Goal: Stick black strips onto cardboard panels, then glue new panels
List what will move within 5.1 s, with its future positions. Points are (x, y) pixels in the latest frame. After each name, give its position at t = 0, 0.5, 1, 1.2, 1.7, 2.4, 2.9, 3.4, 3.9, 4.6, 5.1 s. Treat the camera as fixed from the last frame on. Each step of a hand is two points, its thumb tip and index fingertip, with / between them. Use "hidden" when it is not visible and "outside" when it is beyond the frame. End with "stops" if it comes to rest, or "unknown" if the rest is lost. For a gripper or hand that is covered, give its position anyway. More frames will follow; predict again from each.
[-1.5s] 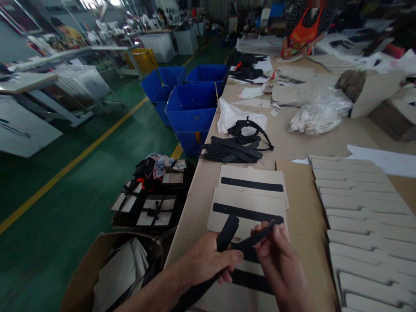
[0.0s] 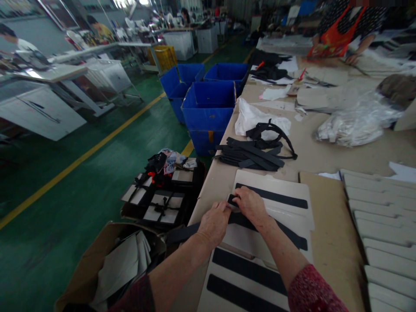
cardboard panel with black strips: (266, 232) (266, 232) (266, 232) (266, 232) (266, 232) (266, 232) (266, 232) (263, 236) (262, 266) (257, 263) (257, 263)
cardboard panel with black strips: (273, 192) (273, 192) (273, 192) (273, 192) (273, 192) (273, 192) (273, 192) (273, 192) (273, 192) (273, 211) (271, 210)
bunch of black strips: (190, 231) (192, 230) (196, 226) (196, 225) (196, 225) (200, 220) (203, 221) (194, 228) (227, 226) (222, 220) (249, 255)
black strip: (272, 220) (272, 220) (264, 212) (265, 212) (263, 210) (262, 209) (260, 208) (258, 213) (259, 241) (256, 242) (256, 242)
left hand: (225, 216)/(232, 214) (226, 216)/(232, 213) (220, 217)/(231, 212) (220, 216)/(231, 211) (220, 216)/(231, 211) (227, 216)/(243, 201) (226, 214)/(238, 202) (220, 223)/(235, 209) (216, 234)/(229, 216) (237, 222)/(236, 224) (281, 252)/(277, 260)
right hand: (235, 199)/(235, 199) (235, 198)/(235, 199) (296, 227)/(293, 224) (299, 221)/(298, 220) (297, 218)/(298, 216) (290, 223)/(280, 211) (293, 230)/(279, 211) (299, 236)/(287, 220) (310, 237)/(303, 222) (301, 246)/(296, 242) (270, 235)/(266, 216)

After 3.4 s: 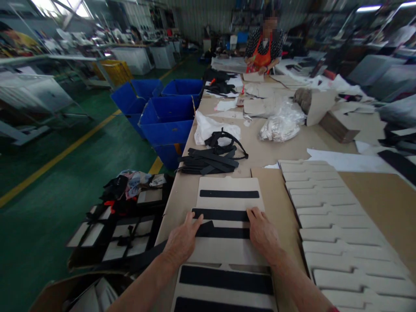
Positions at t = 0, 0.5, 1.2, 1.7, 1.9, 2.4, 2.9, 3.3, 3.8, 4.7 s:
cardboard panel with black strips: (226, 235) (227, 263) stops
cardboard panel with black strips: (229, 192) (229, 192) (229, 209) stops
bunch of black strips: (159, 250) (195, 237) (184, 232) (207, 257) (207, 256) (209, 245) (167, 219) (170, 220) stops
black strip: (224, 215) (227, 240) (224, 241) stops
black strip: hidden hidden hidden hidden (218, 233) (227, 226) (233, 202) (231, 201) (231, 202) (231, 193)
left hand: (188, 235)/(202, 217) (184, 248)/(195, 226) (198, 229)/(200, 231) (231, 243)/(232, 251) (229, 235)/(229, 246) (227, 232)/(228, 241) (197, 205)/(203, 204) stops
right hand: (256, 224)/(247, 213) (262, 222)/(258, 211) (252, 232)/(251, 230) (220, 232)/(219, 216) (227, 229)/(226, 223) (234, 221)/(235, 224) (215, 187)/(215, 187) (208, 191)/(206, 191) (208, 190)/(208, 190) (253, 195)/(253, 194)

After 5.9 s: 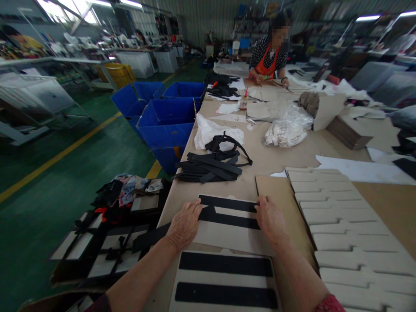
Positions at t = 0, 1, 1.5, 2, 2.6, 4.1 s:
cardboard panel with black strips: (230, 224) (230, 224) (235, 223) (229, 246) hidden outside
bunch of black strips: (166, 231) (171, 228) (166, 233) (217, 232) (181, 265) (167, 286)
black strip: (229, 204) (230, 203) (234, 203) (227, 201) (216, 211) hidden
left hand: (194, 217)/(202, 208) (198, 214)/(206, 201) (195, 218)/(204, 204) (231, 254)/(215, 212) (169, 283)/(176, 254) (170, 305)/(173, 296)
right hand: (259, 206)/(258, 205) (269, 220)/(261, 206) (262, 209)/(265, 208) (243, 208)/(247, 203) (223, 228)/(228, 213) unknown

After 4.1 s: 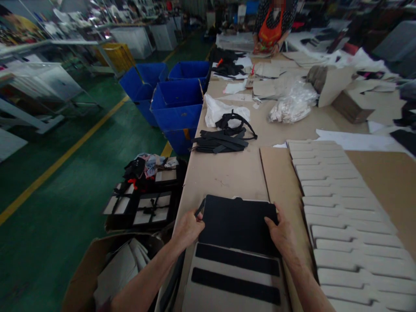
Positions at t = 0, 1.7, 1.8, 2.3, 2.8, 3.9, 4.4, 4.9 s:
cardboard panel with black strips: (235, 281) (242, 233) (244, 227) (246, 227) (246, 227) hidden hidden hidden
cardboard panel with black strips: (237, 224) (224, 202) (224, 202) (224, 202) (224, 202) hidden hidden hidden
cardboard panel with black strips: hidden outside outside outside outside (237, 232) (233, 237) (233, 241)
bunch of black strips: (196, 215) (186, 251) (190, 256) (185, 310) outside (195, 265) hidden hidden
left hand: (199, 224)/(201, 220) (206, 227)/(202, 227) (211, 215)/(206, 216) outside/(185, 307) outside (207, 220)/(200, 221) unknown

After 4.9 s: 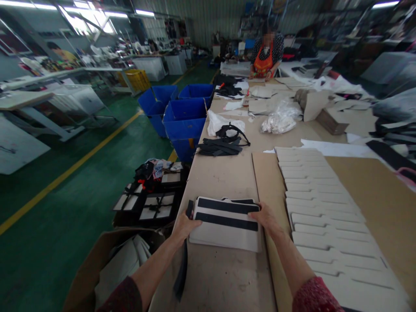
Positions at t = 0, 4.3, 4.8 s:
cardboard panel with black strips: (226, 224) outside outside
bunch of black strips: hidden (290, 272) outside

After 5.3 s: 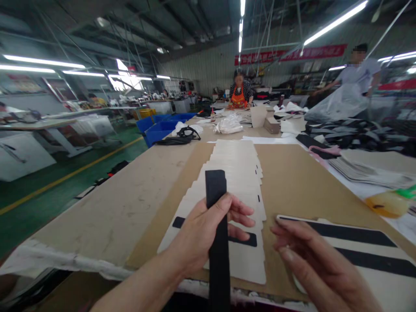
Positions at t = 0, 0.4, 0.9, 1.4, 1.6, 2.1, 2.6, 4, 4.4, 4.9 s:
bunch of black strips: (218, 238) (211, 226) (209, 221) (208, 216) (209, 214) (201, 208) (202, 217) (141, 201) (163, 227) (158, 232)
black strip: hidden hidden hidden hidden hidden (226, 235) (228, 237) (286, 207) (230, 202) (209, 212)
left hand: (234, 195)/(242, 209) (214, 199)/(224, 207) (215, 199)/(227, 209) (213, 197)/(225, 205) (213, 196)/(226, 204) (209, 197)/(226, 204) (224, 205)/(220, 216) (155, 199)/(156, 200) (176, 221)/(186, 221) (176, 229)/(187, 223)
right hand: (292, 255)/(282, 224) (222, 262)/(219, 226) unknown

